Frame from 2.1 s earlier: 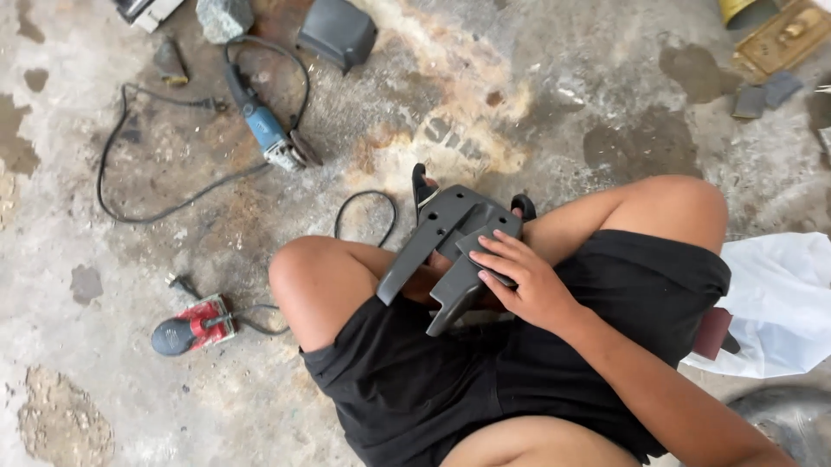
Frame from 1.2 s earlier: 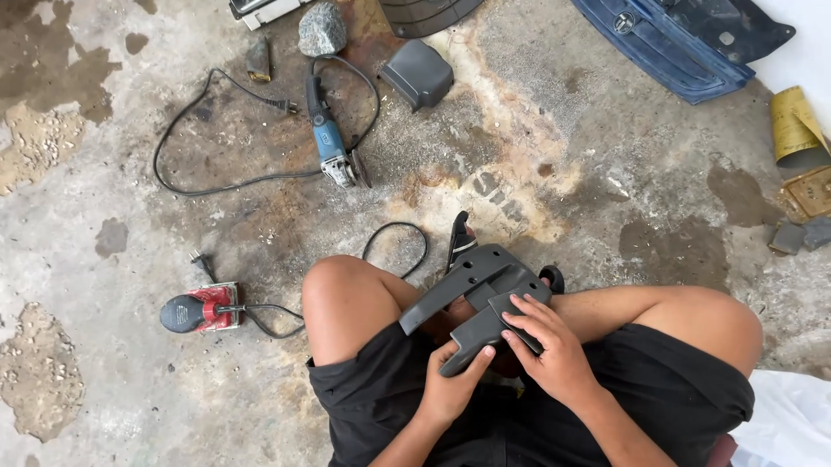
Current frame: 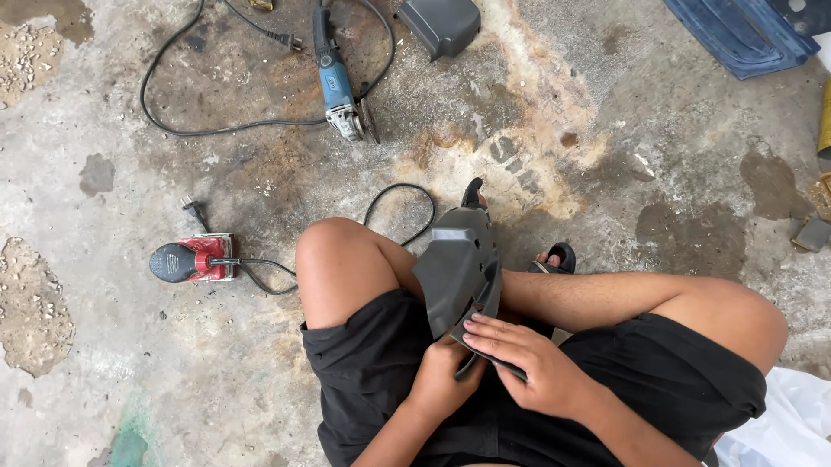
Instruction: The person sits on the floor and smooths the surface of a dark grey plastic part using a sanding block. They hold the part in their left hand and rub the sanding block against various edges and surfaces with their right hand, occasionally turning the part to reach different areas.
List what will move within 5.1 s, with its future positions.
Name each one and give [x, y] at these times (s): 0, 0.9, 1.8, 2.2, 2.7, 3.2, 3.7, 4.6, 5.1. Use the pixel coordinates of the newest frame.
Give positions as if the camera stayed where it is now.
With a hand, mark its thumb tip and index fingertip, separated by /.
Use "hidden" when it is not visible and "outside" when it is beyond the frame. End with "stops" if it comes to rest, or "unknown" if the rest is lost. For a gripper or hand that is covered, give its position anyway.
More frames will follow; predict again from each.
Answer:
grey sanding block: [491, 355] [524, 318] hidden hidden [491, 324] [497, 329] [503, 335] stops
left hand: [483, 355]/[486, 343] [488, 348]/[477, 366] [481, 358]/[484, 348] [487, 347]/[477, 362] [486, 353]/[486, 355] [487, 357]/[485, 353] [488, 354]/[486, 359] [489, 352]/[490, 347] [489, 352]/[489, 349]
right hand: [494, 358]/[464, 339] [538, 325]/[524, 329] [496, 360]/[466, 343] [539, 307]/[526, 276] [493, 345]/[471, 316] [488, 351]/[470, 337] [493, 337]/[478, 329] [492, 346]/[482, 312] [495, 345]/[484, 308]

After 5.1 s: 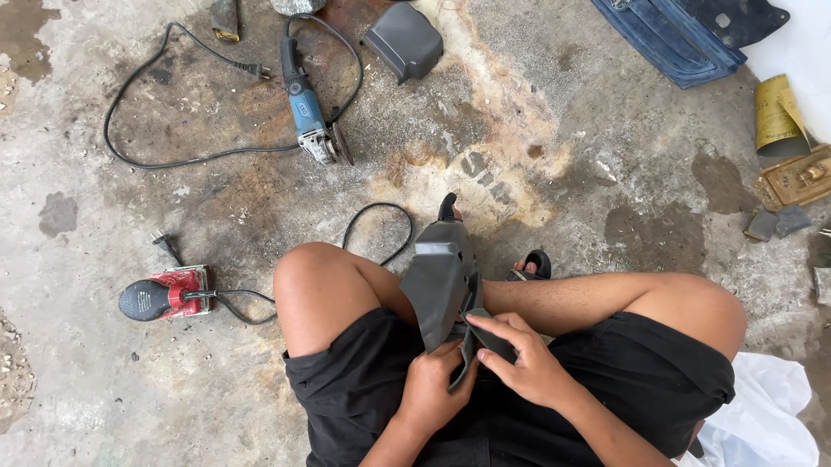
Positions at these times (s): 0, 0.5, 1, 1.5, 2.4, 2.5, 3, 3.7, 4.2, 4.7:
dark grey plastic cover with holes: [440, 285] [440, 284] [442, 286] [449, 286] [452, 284] [447, 273] [559, 172] [555, 180] [454, 260] [452, 302]
grey sanding block: [491, 337] [482, 328] [476, 337] [494, 319] [483, 335] [501, 301] [628, 224] [607, 231] [501, 267] [481, 266]
left hand: [475, 360]/[476, 357] [475, 361]/[473, 362] [474, 367]/[470, 367] [477, 364]/[479, 346] [480, 361]/[479, 360] [481, 344]/[475, 361] [562, 299]/[583, 254] [553, 293]/[572, 269] [434, 264]/[414, 275] [411, 224]/[409, 255]
right hand: [481, 353]/[467, 316] [482, 358]/[460, 329] [482, 366]/[456, 344] [493, 337]/[468, 321] [491, 359]/[461, 346] [518, 319]/[486, 307] [665, 225]/[641, 196] [629, 226]/[600, 203] [499, 260]/[489, 228] [483, 295]/[471, 258]

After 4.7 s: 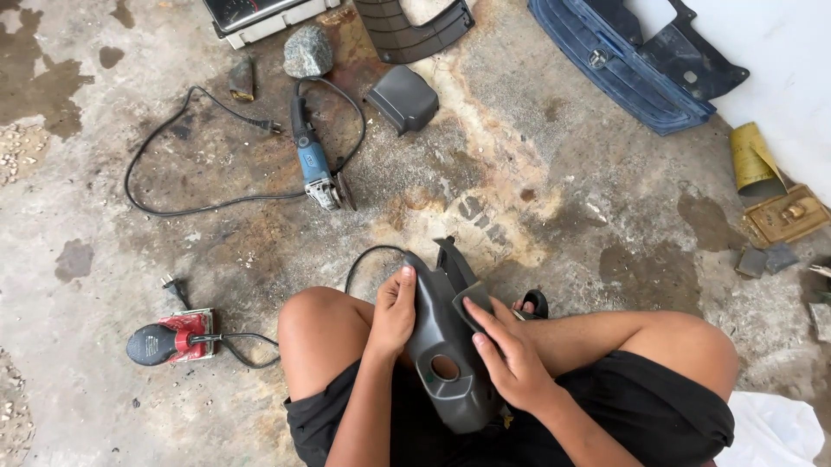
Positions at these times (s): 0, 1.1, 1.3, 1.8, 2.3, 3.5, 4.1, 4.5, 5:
dark grey plastic cover with holes: [449, 344] [455, 359] [450, 356] [448, 352] [456, 360] [449, 367] [444, 370] [445, 369] [452, 394]
left hand: [408, 268]/[407, 298] [453, 284]/[450, 292] [447, 282]/[454, 294] [444, 276]/[426, 300] [453, 279]/[441, 303] [440, 282]/[446, 299] [435, 284]/[440, 305] [437, 282]/[443, 294] [433, 282]/[439, 285]
right hand: [478, 336]/[466, 301] [463, 333]/[463, 305] [466, 342]/[464, 314] [474, 368]/[470, 334] [477, 359]/[472, 330] [458, 367]/[456, 338] [430, 400]/[455, 340] [435, 375]/[456, 329] [431, 338]/[446, 299]

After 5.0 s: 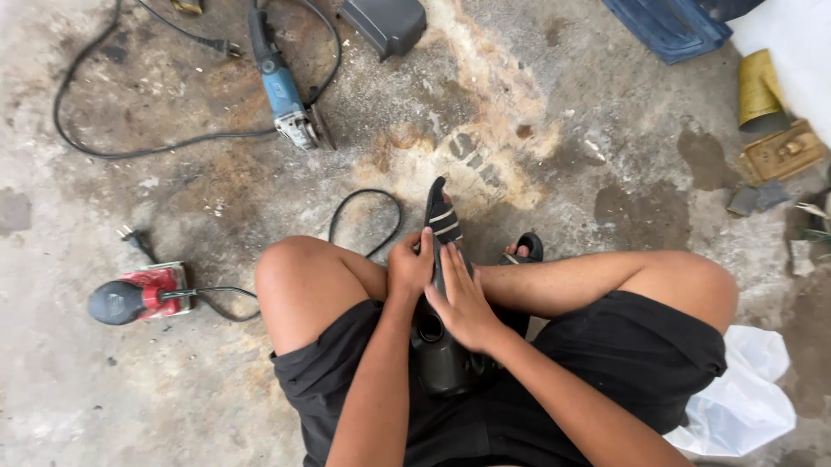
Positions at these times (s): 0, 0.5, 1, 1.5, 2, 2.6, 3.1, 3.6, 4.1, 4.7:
dark grey plastic cover with holes: [444, 340] [437, 319] [446, 336] [437, 320] [449, 337] [444, 314] [448, 338] [446, 310] [454, 318] [471, 257]
grey sanding block: hidden hidden hidden hidden hidden hidden hidden hidden [506, 243] [574, 231]
left hand: [424, 227]/[430, 230] [425, 226]/[430, 229] [426, 231]/[436, 246] [422, 231]/[418, 260] [423, 228]/[432, 235] [426, 229]/[436, 243] [431, 230]/[432, 256] [424, 227]/[436, 243] [422, 229]/[433, 235] [358, 204]/[393, 210]
right hand: [425, 287]/[440, 246] [429, 335]/[447, 281] [414, 271]/[432, 232] [424, 350]/[448, 291] [422, 280]/[446, 241] [428, 345]/[456, 295] [429, 276]/[458, 252] [428, 334]/[462, 300] [512, 252]/[507, 211] [589, 208]/[579, 199]

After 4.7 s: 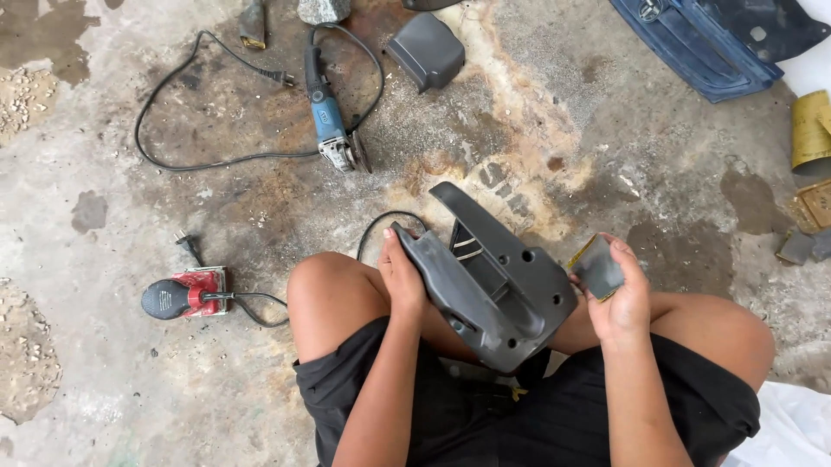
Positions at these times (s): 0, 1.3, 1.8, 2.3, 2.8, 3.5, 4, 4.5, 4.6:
dark grey plastic cover with holes: [491, 285] [529, 284] [531, 288] [544, 299] [512, 319] [458, 321] stops
grey sanding block: [597, 267] [624, 257] [631, 259] [651, 262] [586, 216] [509, 314] [503, 314] [503, 316] [505, 310]
left hand: [386, 227]/[419, 235] [496, 289]/[407, 212] [444, 259]/[427, 224] [433, 259]/[444, 288] [466, 367]/[464, 378] [458, 377]/[468, 377] [452, 372]/[455, 366] [452, 368]/[455, 378] [454, 370]/[459, 378]
right hand: [614, 245]/[604, 236] [610, 251]/[626, 239] [621, 250]/[635, 237] [649, 252]/[663, 243] [595, 208]/[588, 202] [511, 359]/[497, 316] [502, 363]/[491, 321] [492, 359]/[480, 323] [497, 351]/[485, 315]

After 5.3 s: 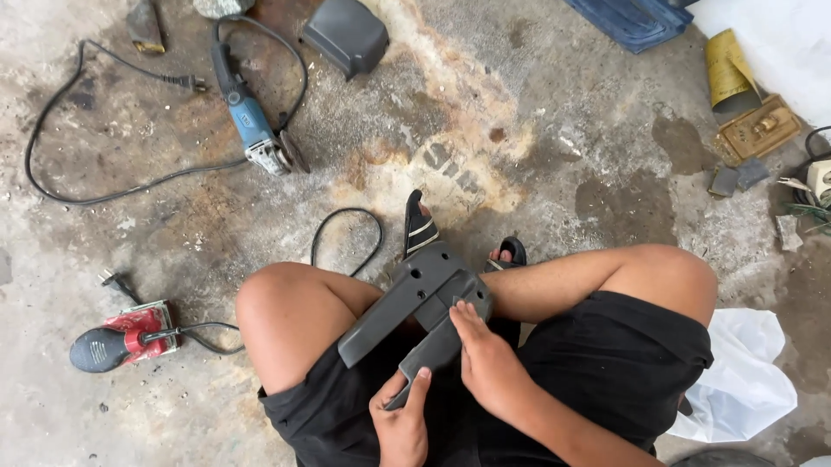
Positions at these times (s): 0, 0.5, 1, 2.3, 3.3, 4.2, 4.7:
dark grey plastic cover with holes: [423, 311] [424, 312] [422, 308] [464, 336] [454, 311] [489, 361] [512, 366]
grey sanding block: [470, 305] [458, 317] [470, 305] [596, 316] [564, 268] [585, 384] [583, 401]
left hand: [426, 367]/[432, 366] [425, 370]/[426, 356] [424, 366]/[428, 359] [402, 432]/[403, 439] [362, 368]/[322, 288] [439, 404]/[437, 323] [466, 403]/[462, 321]
right hand: [470, 346]/[452, 309] [465, 362]/[446, 324] [470, 352]/[454, 313] [581, 310]/[561, 278] [541, 257]/[542, 258] [564, 398]/[560, 372] [574, 456]/[577, 370]

